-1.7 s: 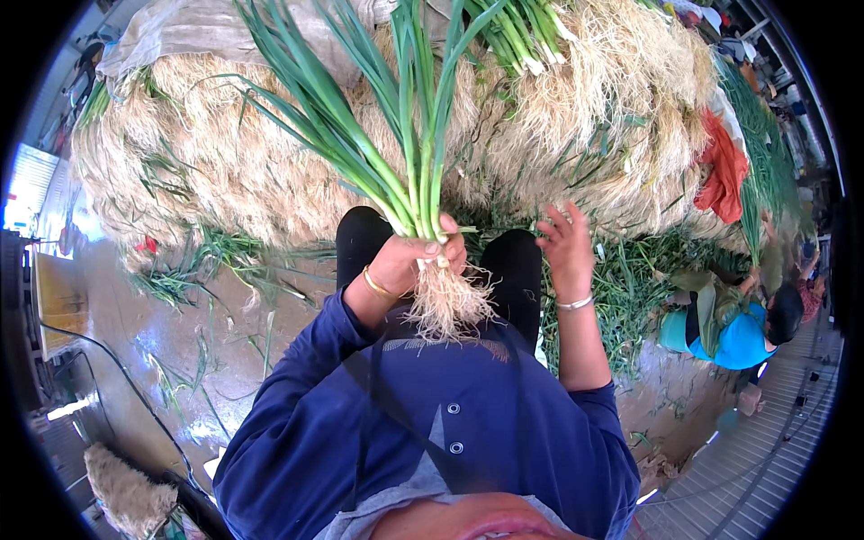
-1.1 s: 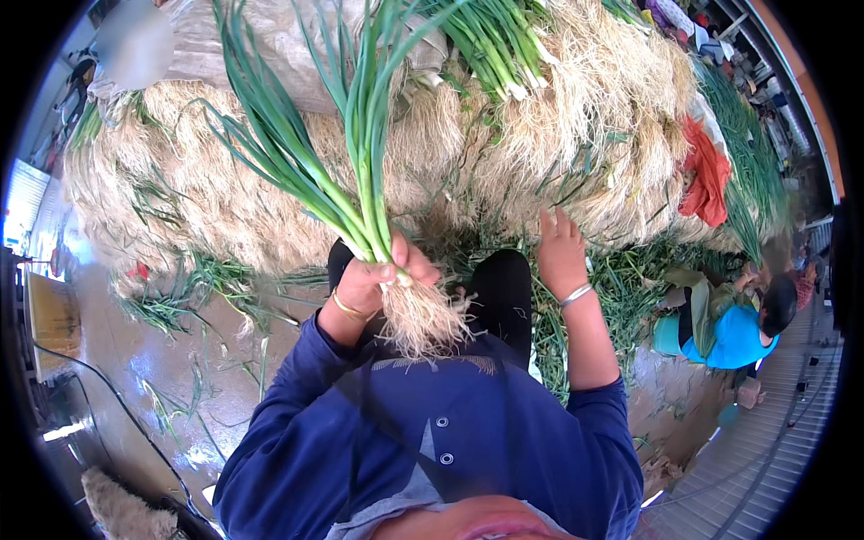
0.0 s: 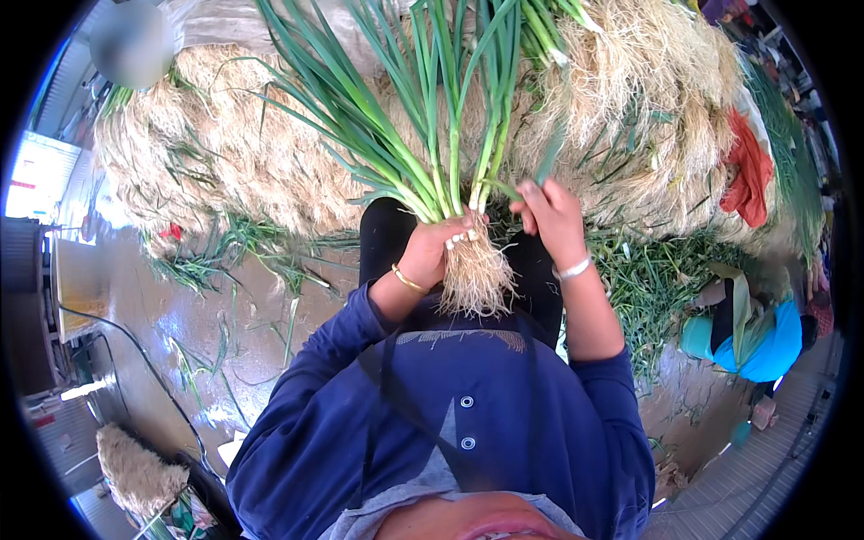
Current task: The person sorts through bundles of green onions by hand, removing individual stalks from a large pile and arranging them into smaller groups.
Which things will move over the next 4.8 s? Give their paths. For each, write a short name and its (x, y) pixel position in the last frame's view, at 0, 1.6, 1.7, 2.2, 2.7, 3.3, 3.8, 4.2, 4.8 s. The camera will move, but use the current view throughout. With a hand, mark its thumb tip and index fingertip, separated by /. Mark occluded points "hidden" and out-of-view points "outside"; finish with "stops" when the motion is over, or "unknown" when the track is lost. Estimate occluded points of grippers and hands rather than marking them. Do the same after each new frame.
bunch of green onions: (429, 162) (412, 152) (437, 151) (433, 165) (433, 171) (439, 177) (433, 166) (424, 151) (447, 166)
left hand: (473, 221)/(480, 213) (440, 206)/(467, 193) (453, 203)/(474, 193) (454, 222)/(475, 216) (436, 227)/(469, 222) (458, 238)/(479, 227) (435, 232)/(471, 219) (439, 227)/(478, 208) (468, 234)/(487, 213)
right hand: (527, 184)/(521, 195) (527, 189)/(523, 183) (508, 222)/(502, 212) (507, 149)/(489, 146) (541, 246)/(546, 239) (499, 165)/(493, 171) (594, 273)/(600, 267) (596, 63)/(609, 42) (501, 168)/(507, 166)

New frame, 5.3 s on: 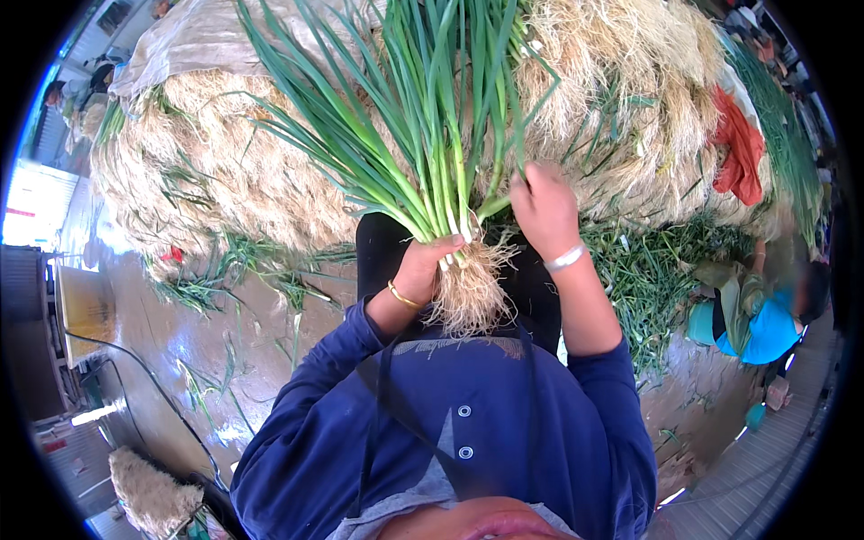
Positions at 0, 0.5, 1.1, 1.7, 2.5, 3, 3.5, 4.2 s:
bunch of green onions: (432, 175) (432, 181) (431, 181) (399, 175) (344, 193) (319, 283) (469, 118) outside
left hand: (463, 238)/(470, 216) (467, 244)/(474, 224) (445, 240)/(483, 224) (427, 240)/(469, 233) (396, 238)/(435, 229) (342, 370)/(390, 320) (360, 179)/(360, 165) (211, 15)/(212, 15)
right hand: (518, 177)/(520, 184) (496, 164)/(500, 164) (530, 172)/(518, 168) (535, 169)/(504, 165) (555, 238)/(552, 226) (440, 96)/(420, 92) (653, 107)/(627, 90) outside

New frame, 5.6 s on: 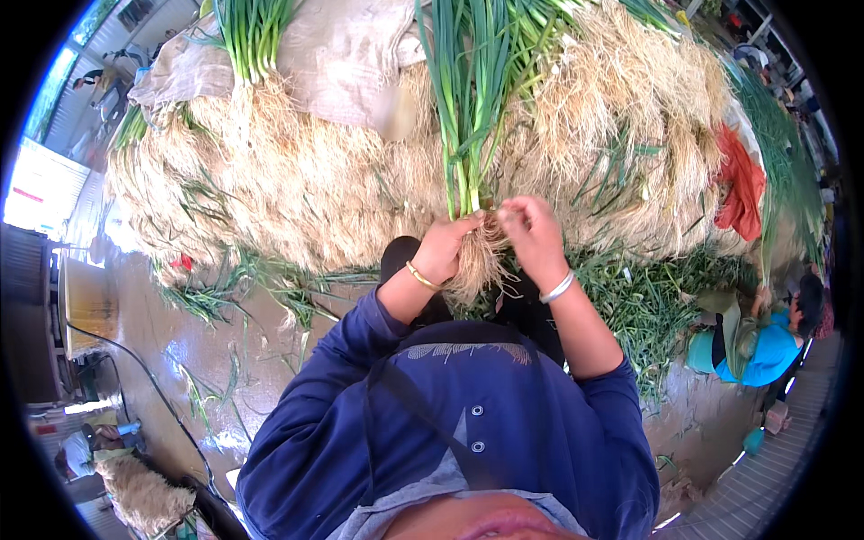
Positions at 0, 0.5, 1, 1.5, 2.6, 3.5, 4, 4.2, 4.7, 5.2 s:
bunch of green onions: (467, 142) (460, 162) (482, 178) (480, 169) (476, 173) (487, 182) (489, 184) (485, 178) (484, 188) (475, 176)
left hand: (483, 213)/(489, 207) (460, 224)/(471, 229) (497, 248)/(495, 242) (485, 238)/(482, 231) (481, 243)/(478, 229) (491, 252)/(493, 246) (477, 234)/(481, 240) (468, 230)/(476, 241) (483, 246)/(488, 246) (460, 226)/(465, 224)
right hand: (495, 219)/(505, 209) (558, 235)/(554, 236) (515, 198)/(519, 206) (540, 273)/(544, 272) (504, 284)/(512, 280) (494, 180)/(490, 180) (559, 261)/(553, 269) (580, 274)/(569, 286) (497, 199)/(503, 202) (586, 253)/(573, 242)

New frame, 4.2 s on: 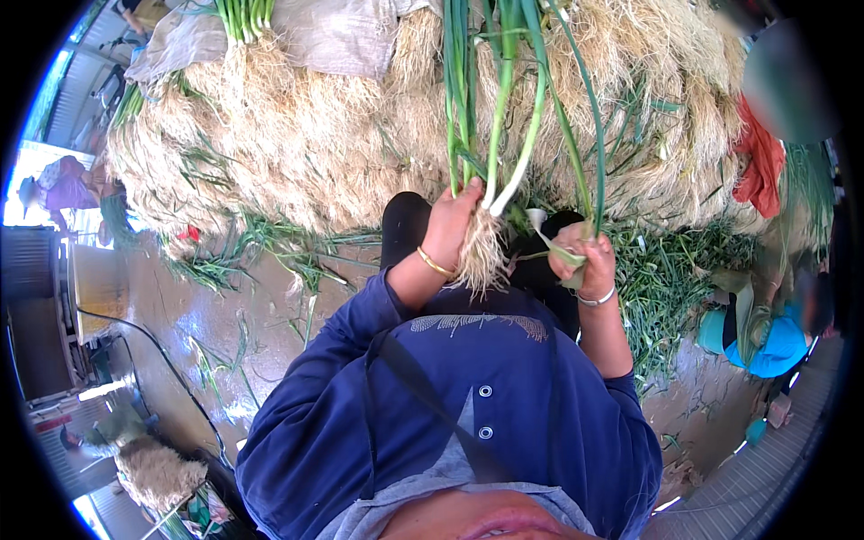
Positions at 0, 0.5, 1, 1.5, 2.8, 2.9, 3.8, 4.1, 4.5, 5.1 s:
bunch of green onions: (491, 124) (490, 135) (480, 122) (488, 114) (501, 120) (488, 112) (476, 88) (492, 89) (477, 100) (502, 119)
left hand: (474, 179)/(482, 191) (490, 196)/(495, 197) (465, 175)/(470, 173) (468, 182)/(477, 178) (479, 200)/(484, 193) (463, 184)/(468, 178) (462, 195)/(460, 172) (476, 218)/(486, 204) (460, 203)/(465, 191) (495, 236)/(510, 212)
right hand: (594, 227)/(582, 240) (505, 147)/(511, 151) (601, 205)/(587, 193) (479, 163)/(490, 166) (487, 200)/(495, 217) (498, 239)/(510, 255) (475, 192)/(472, 183) (505, 188)/(494, 163) (528, 212)/(522, 206) (496, 173)/(495, 152)

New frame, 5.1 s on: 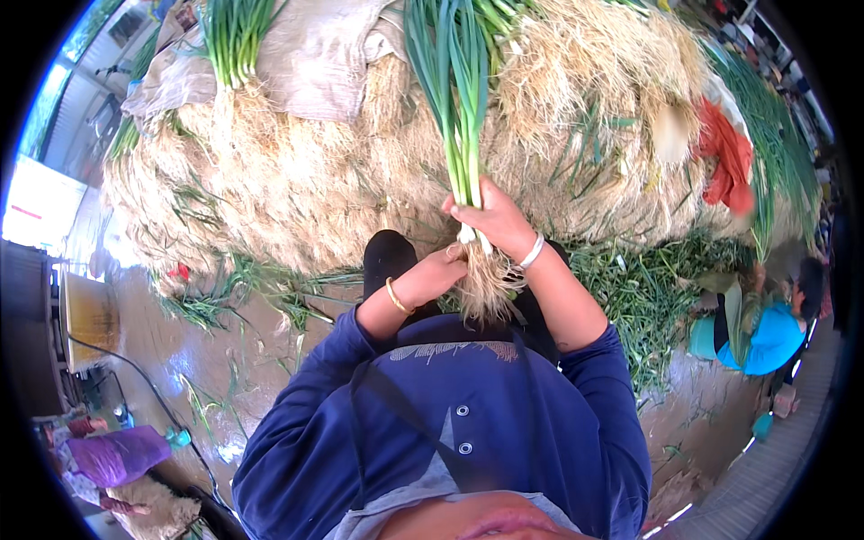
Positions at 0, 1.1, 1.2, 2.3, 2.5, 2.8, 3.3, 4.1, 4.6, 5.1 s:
bunch of green onions: (464, 155) (433, 146) (431, 145) (436, 165) (438, 166) (437, 167) (445, 162) (372, 142) stops
left hand: (464, 265)/(478, 242) (444, 213)/(450, 198) (440, 214)/(448, 202) (442, 224)/(457, 230) (444, 225)/(457, 232) (443, 226)/(457, 230) (462, 228)/(478, 220) (392, 199)/(424, 173) (397, 208)/(415, 192) (409, 209)/(426, 192)
right hand: (459, 206)/(459, 186) (462, 157)/(474, 153) (466, 161)/(476, 159) (489, 183)/(486, 181) (492, 172)/(486, 171) (501, 183)/(491, 198) (470, 180)/(476, 177) (573, 186)/(579, 163) (542, 115)/(546, 90) (535, 66)/(546, 13)

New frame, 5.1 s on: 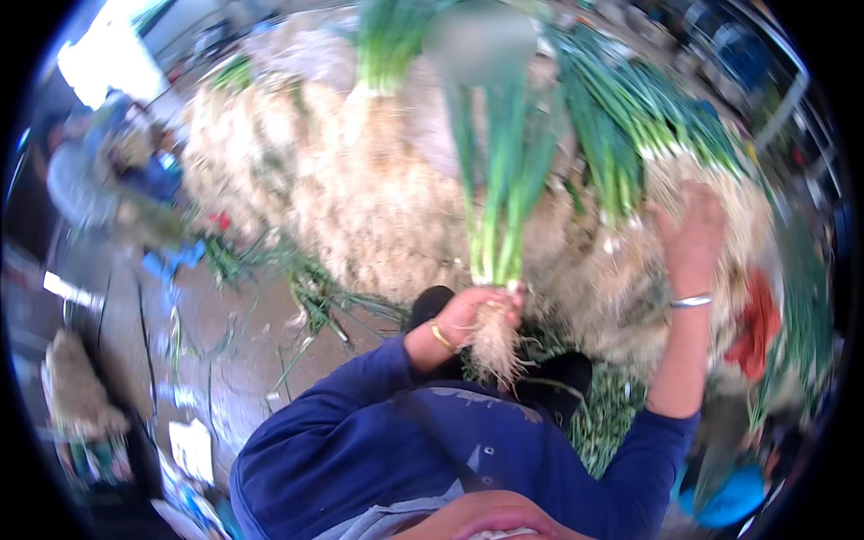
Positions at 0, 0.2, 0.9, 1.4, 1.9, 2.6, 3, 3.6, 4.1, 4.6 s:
bunch of green onions: (497, 223) (526, 216) (515, 239) (563, 268) (567, 279) (548, 277) (552, 278) (543, 279) (554, 262) (508, 222)
left hand: (504, 295)/(522, 285) (528, 295)/(545, 290) (516, 295)/(541, 297) (541, 328)/(561, 330) (546, 333)/(553, 340) (506, 316)/(530, 325) (527, 322)/(553, 329) (508, 312)/(537, 325) (511, 311)/(544, 320) (465, 288)/(513, 273)
right hand: (655, 219)/(685, 178) (677, 193)/(699, 159) (595, 318)/(596, 295) (586, 305)/(582, 308) (612, 315)/(604, 298) (565, 329)/(565, 327) (577, 289)/(567, 286) (629, 374)/(618, 377) (559, 319)/(561, 303) (632, 316)/(646, 293)

